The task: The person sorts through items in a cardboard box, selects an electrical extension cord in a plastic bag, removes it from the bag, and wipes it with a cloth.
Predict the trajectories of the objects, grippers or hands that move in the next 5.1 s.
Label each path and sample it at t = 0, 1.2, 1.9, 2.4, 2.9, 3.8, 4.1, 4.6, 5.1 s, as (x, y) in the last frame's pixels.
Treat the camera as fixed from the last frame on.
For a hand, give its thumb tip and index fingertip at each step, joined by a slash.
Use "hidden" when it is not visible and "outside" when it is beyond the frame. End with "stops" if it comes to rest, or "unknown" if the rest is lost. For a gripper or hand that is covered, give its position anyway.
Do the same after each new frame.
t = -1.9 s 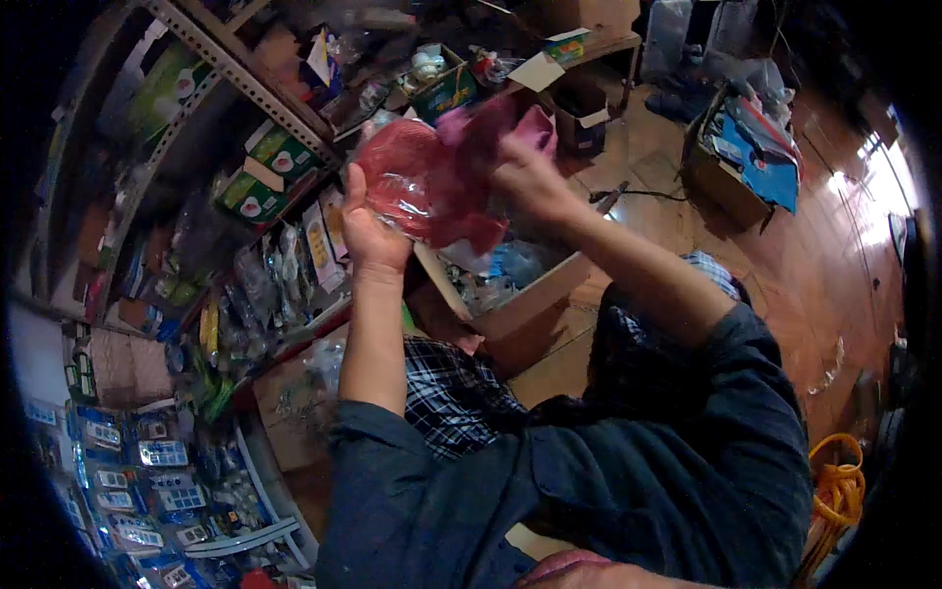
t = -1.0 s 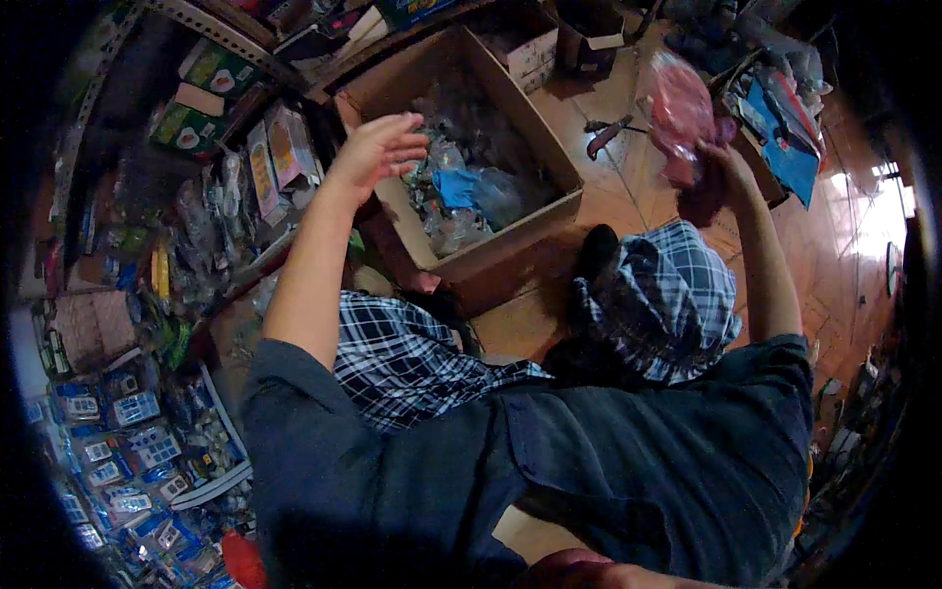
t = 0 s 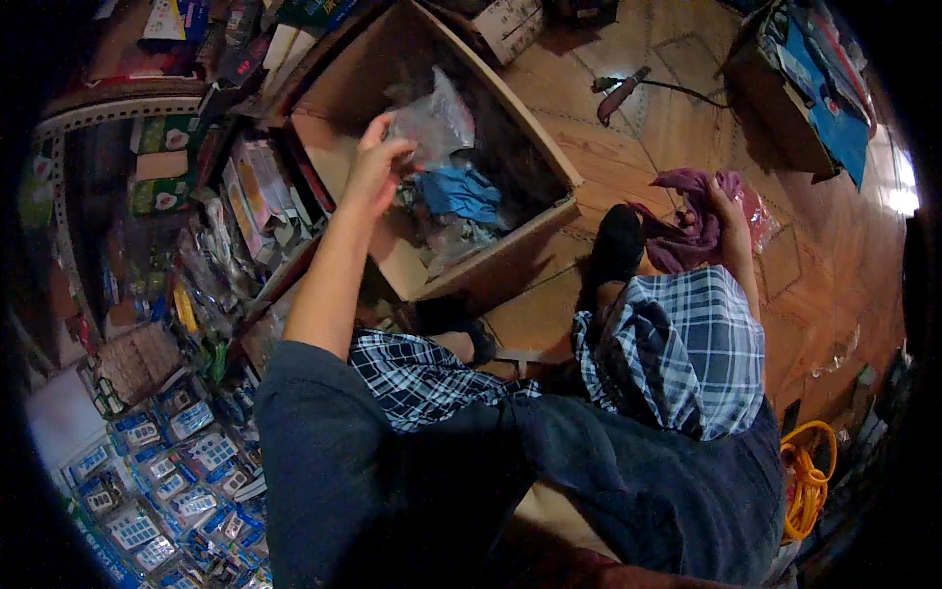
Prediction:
purple cloth: (686, 221) (674, 231) (665, 235) (655, 229) (647, 234) (682, 219) (676, 227) (649, 231) (665, 220)
small blue packet: (459, 194) (659, 114) (739, 208) stops
flat clear plastic bag: (434, 124) hidden (638, 137) stops
clear bag of metal fittings: hidden hidden (429, 150) (417, 154) (262, 259) (283, 342) hidden hidden hidden
small bag of white parts: hidden hidden hidden hidden hidden hidden hidden (421, 152) (385, 150)
left hand: (415, 132)/(416, 113) (631, 158)/(629, 110) (466, 172)/(453, 173) (377, 148)/(386, 143) (230, 267)/(234, 258) (246, 318)/(248, 308) (384, 173)/(379, 162) (430, 167)/(404, 147) (366, 168)/(380, 144)
right hand: (717, 181)/(694, 180) (695, 200)/(680, 202) (685, 199)/(670, 197) (681, 193)/(664, 189) (680, 191)/(651, 189) (704, 185)/(673, 187) (711, 196)/(678, 196) (690, 192)/(667, 193) (711, 195)/(678, 186)

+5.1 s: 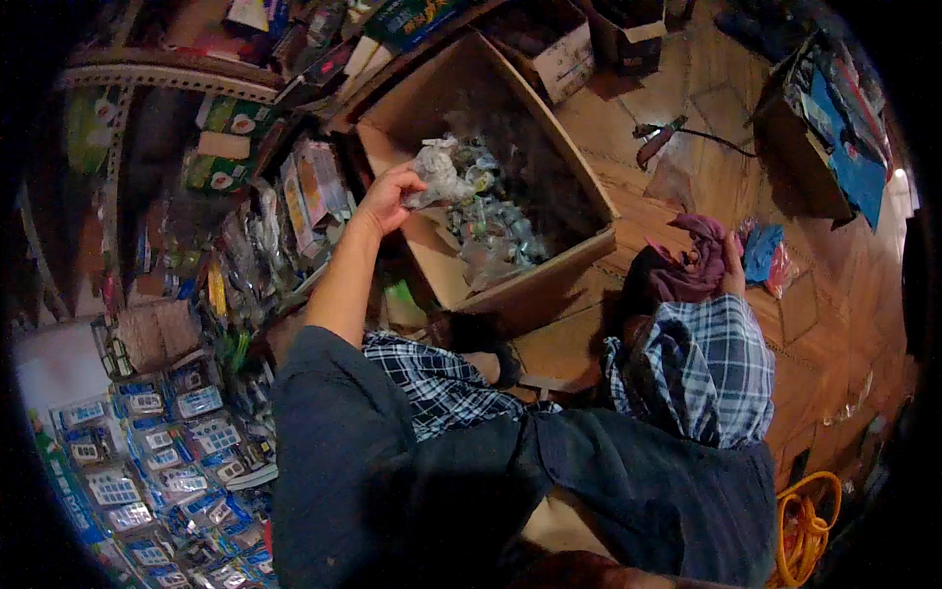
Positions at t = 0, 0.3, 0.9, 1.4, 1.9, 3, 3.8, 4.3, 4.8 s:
small bag of white parts: (440, 171) (427, 196) (440, 159) hidden hidden hidden hidden hidden hidden
left hand: (421, 184)/(436, 165) (416, 190)/(426, 177) (440, 168)/(425, 153) (429, 146)/(428, 135) (499, 240)/(508, 222) (502, 213)/(484, 202) (426, 174)/(424, 166) (537, 214)/(531, 207) (474, 206)/(474, 204)

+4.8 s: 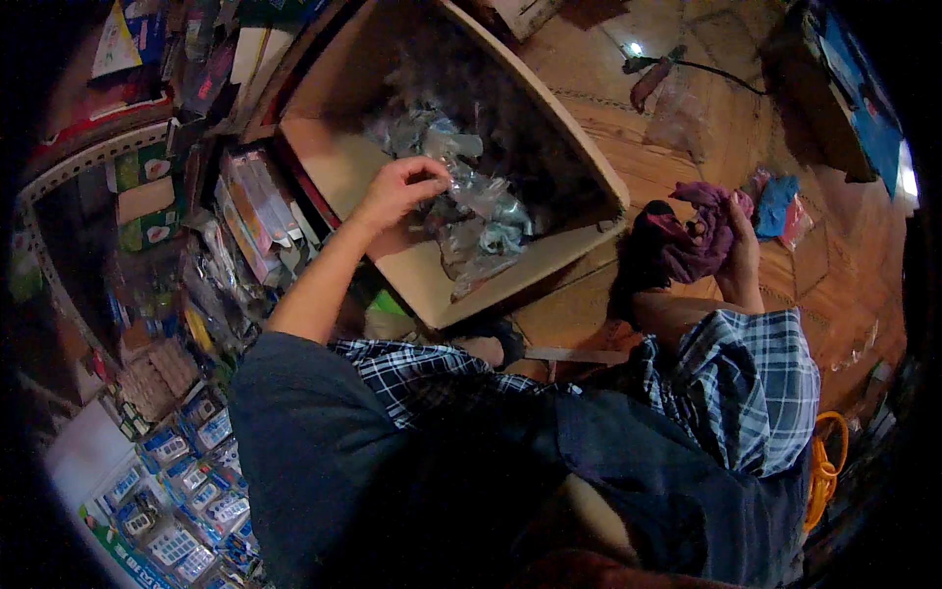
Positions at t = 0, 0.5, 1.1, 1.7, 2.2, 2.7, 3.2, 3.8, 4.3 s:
crinkled clear plastic bag: (474, 188) (677, 109) (698, 112) stops
whitish bag of hardware: hidden hidden hidden hidden (506, 174) (484, 209) (456, 164) hidden hidden
empty translucent plastic bag: hidden hidden hidden hidden hidden (466, 241) (466, 241) (436, 245) (416, 248)
left hand: (441, 184)/(441, 180) (637, 131)/(633, 71) (522, 130)/(505, 113) (495, 145)/(495, 149) (506, 175)/(507, 154) (465, 194)/(467, 168) (437, 151)/(429, 129) (486, 220)/(472, 198) (431, 202)/(439, 189)

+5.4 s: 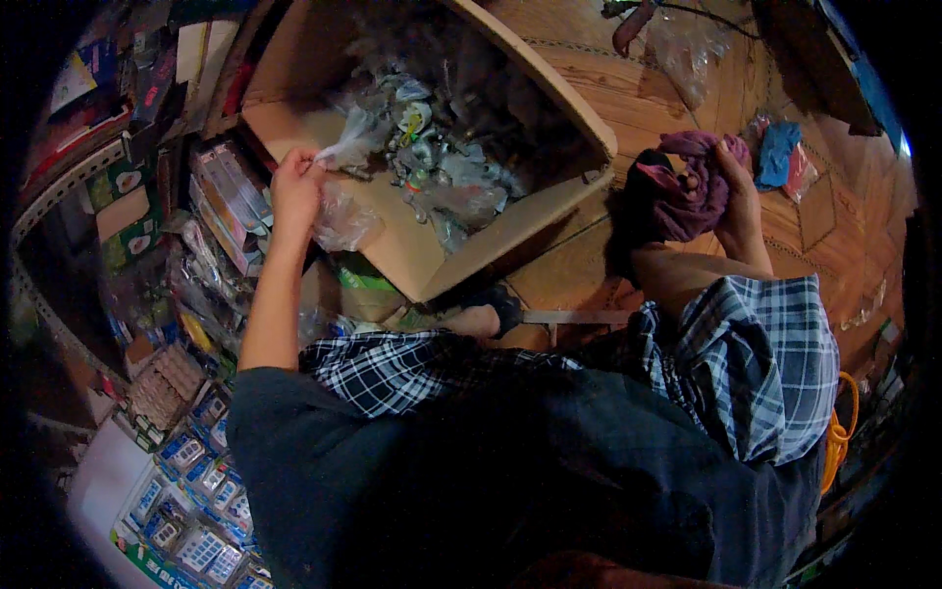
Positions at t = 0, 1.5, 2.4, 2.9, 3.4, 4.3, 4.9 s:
empty translucent plastic bag: (341, 219) hidden (389, 258) (411, 216) (340, 262) (271, 313) (341, 244)
small whitish plastic bag: hidden hidden (437, 194) (435, 101) (428, 109) stops
clear bag of metal fittings: hidden hidden hidden hidden (464, 200) (312, 235) (305, 328)
left hand: (324, 159)/(321, 151) (458, 189)/(450, 160) (390, 198)/(388, 200) (408, 133)/(414, 128) (434, 234)/(446, 226) (280, 263)/(286, 244) (279, 304)/(273, 290)

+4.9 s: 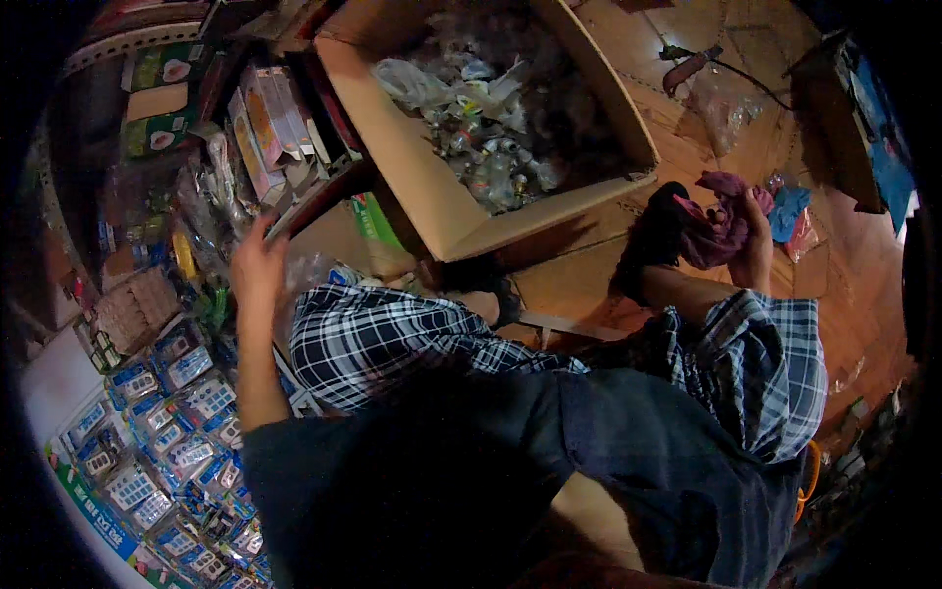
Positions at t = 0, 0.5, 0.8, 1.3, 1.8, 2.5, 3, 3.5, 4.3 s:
empty translucent plastic bag: (380, 194) (423, 176) (419, 207) (292, 267) (297, 348) (253, 295) (427, 199) (402, 231) (289, 341)
clear bag of metal fittings: hidden (504, 191) (497, 186) (315, 158) (290, 285) (302, 264) hidden hidden hidden
clear bag of metal fittings: hidden hidden hidden hidden hidden hidden (496, 153) (465, 161) (291, 256)
left hand: (287, 241)/(283, 226) (491, 184)/(491, 184) (458, 175)/(458, 171) (277, 185)/(280, 186) (261, 305)/(273, 301) (229, 242)/(228, 228) (486, 178)/(497, 173) (441, 149)/(437, 142) (244, 292)/(251, 290)

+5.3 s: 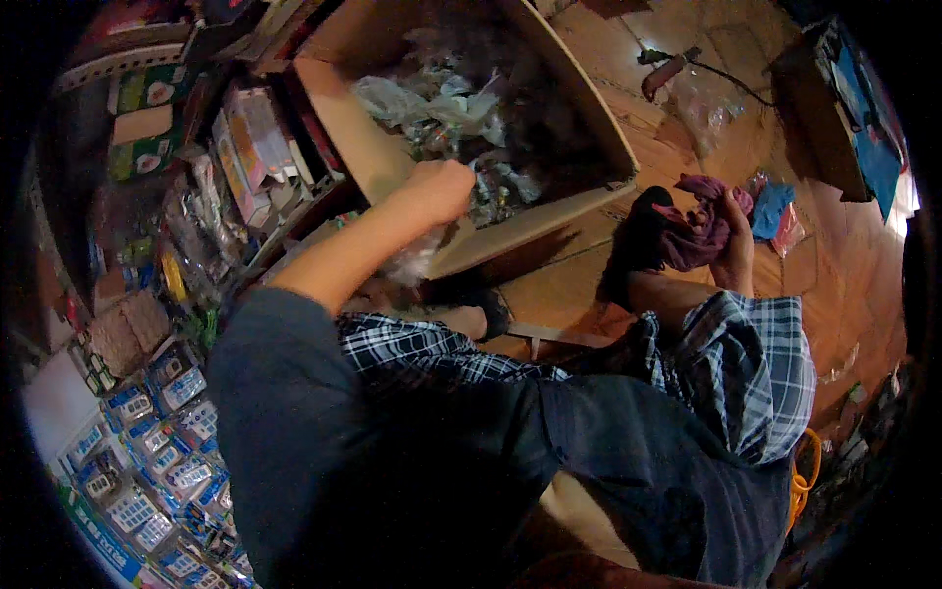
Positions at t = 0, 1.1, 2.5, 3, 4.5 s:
empty translucent plastic bag: (417, 256) (485, 222) (378, 256) (442, 241) (392, 197)
small frosted plastic pouch: hidden hidden (430, 154) (518, 176) (518, 176)
left hand: (462, 192)/(458, 182) (489, 176)/(488, 179) (398, 173)/(391, 182) (479, 166)/(478, 167) (407, 121)/(400, 125)

